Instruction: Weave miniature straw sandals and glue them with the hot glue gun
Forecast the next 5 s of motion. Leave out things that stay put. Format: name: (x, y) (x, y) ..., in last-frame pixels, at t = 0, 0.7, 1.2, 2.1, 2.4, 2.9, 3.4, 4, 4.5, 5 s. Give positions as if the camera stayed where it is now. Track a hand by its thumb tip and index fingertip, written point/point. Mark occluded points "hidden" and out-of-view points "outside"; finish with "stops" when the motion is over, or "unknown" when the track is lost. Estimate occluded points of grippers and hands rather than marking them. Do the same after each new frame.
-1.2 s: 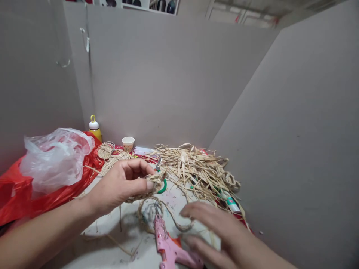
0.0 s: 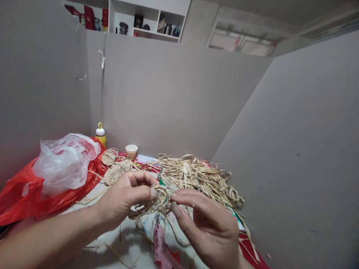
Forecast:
woven straw sandal sole with trailing braid: (154, 202) (153, 207) (155, 202) (159, 194) (168, 190) (164, 194) (160, 198) (157, 203) (159, 197) (171, 178)
left hand: (158, 195)/(157, 189) (162, 197)/(162, 192) (163, 191)/(160, 186) (167, 190)/(164, 186) (152, 173)/(150, 166) (142, 156)/(138, 169) (147, 165)/(143, 181) (160, 189)/(161, 186) (148, 165)/(145, 174) (62, 111)/(70, 131)
right hand: (177, 207)/(173, 203) (174, 208)/(171, 201) (176, 209)/(179, 191) (163, 193)/(167, 189) (175, 185)/(179, 180) (172, 189)/(176, 184) (168, 194)/(169, 189) (166, 198)/(164, 194) (169, 195)/(168, 190) (175, 176)/(179, 174)

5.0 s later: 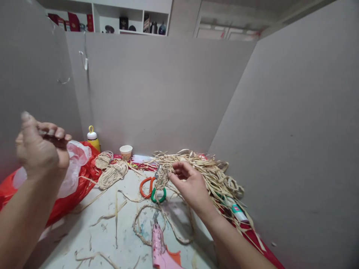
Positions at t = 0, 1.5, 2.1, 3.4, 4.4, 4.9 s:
woven straw sandal sole with trailing braid: (163, 176) (153, 189) (157, 201) (158, 188) (143, 166) (154, 179)
left hand: (34, 115)/(47, 136) (150, 199)/(159, 184) (154, 187)/(152, 186) (157, 187)/(158, 180) (143, 173)/(148, 160) (151, 184)/(158, 173)
right hand: (168, 173)/(171, 170) (155, 183)/(158, 193) (157, 198)/(160, 203) (154, 186)/(161, 192) (215, 154)/(221, 142) (159, 179)/(159, 177)

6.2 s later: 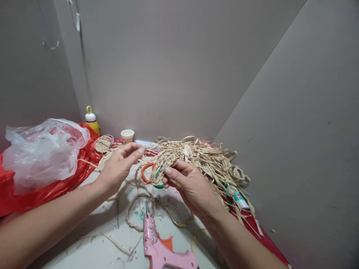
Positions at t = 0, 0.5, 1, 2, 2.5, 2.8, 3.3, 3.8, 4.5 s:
woven straw sandal sole with trailing braid: (163, 166) (162, 169) (162, 169) (160, 168) (164, 175) stops
left hand: (145, 150)/(145, 152) (157, 170)/(155, 173) (158, 169)/(154, 173) (156, 171)/(152, 172) (158, 174)/(155, 176) (159, 174)/(155, 177) (160, 175)/(156, 178) stops
right hand: (163, 169)/(163, 171) (162, 170)/(161, 171) (164, 171)/(165, 178) (162, 178)/(164, 180) (161, 178)/(168, 184) (165, 177)/(167, 180) (162, 179)/(164, 180) (163, 178)/(167, 184) (163, 178)/(168, 183)

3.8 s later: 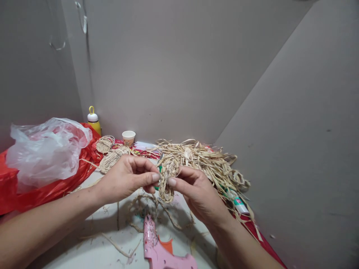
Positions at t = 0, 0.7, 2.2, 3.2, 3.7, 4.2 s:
woven straw sandal sole with trailing braid: (168, 179) (169, 179) (173, 172) (163, 169) (161, 167) (156, 160)
left hand: (163, 177)/(160, 181) (163, 180)/(158, 179) (159, 172)/(163, 173) (165, 180)/(162, 178) (165, 179)/(164, 180) (158, 171)/(153, 172)
right hand: (167, 180)/(170, 187) (167, 180)/(171, 185) (170, 172)/(173, 177) (169, 173)/(171, 175) (169, 175)/(170, 175) (178, 162)/(174, 164)

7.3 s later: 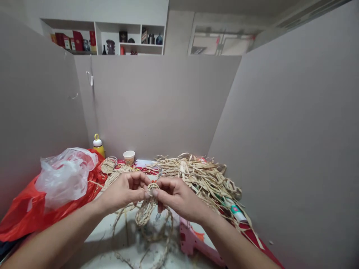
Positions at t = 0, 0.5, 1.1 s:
woven straw sandal sole with trailing braid: (146, 205) (153, 194) (146, 194)
left hand: (151, 192)/(149, 186) (152, 186)/(149, 179) (151, 184)/(147, 184)
right hand: (150, 193)/(159, 201) (160, 185)/(158, 193) (158, 186)/(158, 187)

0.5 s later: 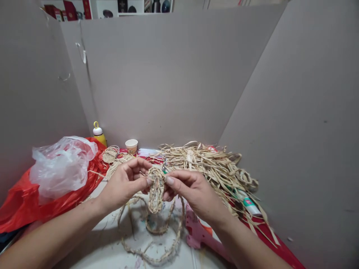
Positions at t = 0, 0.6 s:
woven straw sandal sole with trailing braid: (156, 189) (149, 189)
right hand: (165, 180)/(163, 189) (163, 180)/(162, 180)

